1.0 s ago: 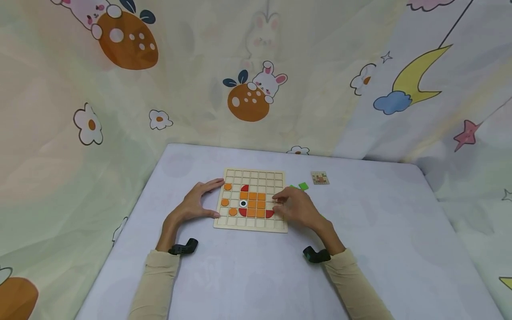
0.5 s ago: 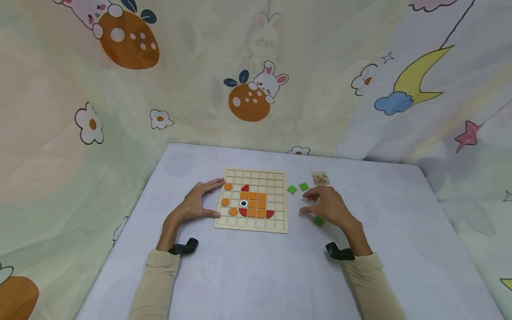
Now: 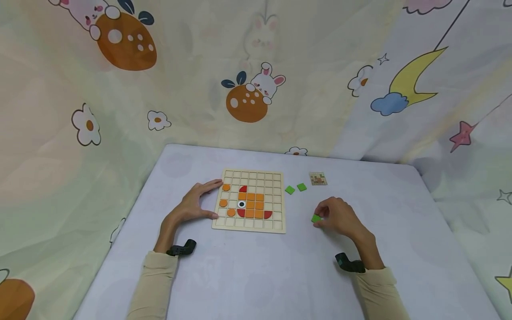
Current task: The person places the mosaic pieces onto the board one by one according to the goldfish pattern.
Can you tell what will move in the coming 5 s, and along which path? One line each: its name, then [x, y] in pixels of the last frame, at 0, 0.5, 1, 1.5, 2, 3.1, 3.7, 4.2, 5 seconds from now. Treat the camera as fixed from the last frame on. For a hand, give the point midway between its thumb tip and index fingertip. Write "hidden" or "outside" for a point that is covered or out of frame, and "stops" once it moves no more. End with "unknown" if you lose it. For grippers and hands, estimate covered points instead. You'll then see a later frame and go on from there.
green square mosaic tile: [316, 219] [302, 203] [287, 195] [281, 191] stops
green square mosaic tile: [290, 189] [290, 189] [290, 189] [290, 189] [290, 189] [290, 189] [286, 185] [277, 188] [269, 190]
right hand: [318, 223] [304, 205] [289, 197] [281, 193] [280, 192] [293, 191] [290, 187] [280, 190] [271, 191]

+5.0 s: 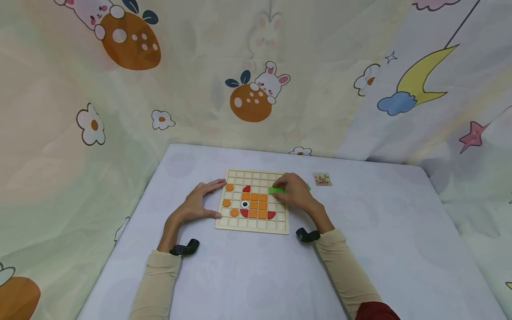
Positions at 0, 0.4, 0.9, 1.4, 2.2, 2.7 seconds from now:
green square mosaic tile: [309, 188] [307, 187] [306, 187] [304, 188] [284, 184] [276, 183]
right hand: [275, 192] [278, 191] [309, 187] [309, 189] [288, 185] [278, 183]

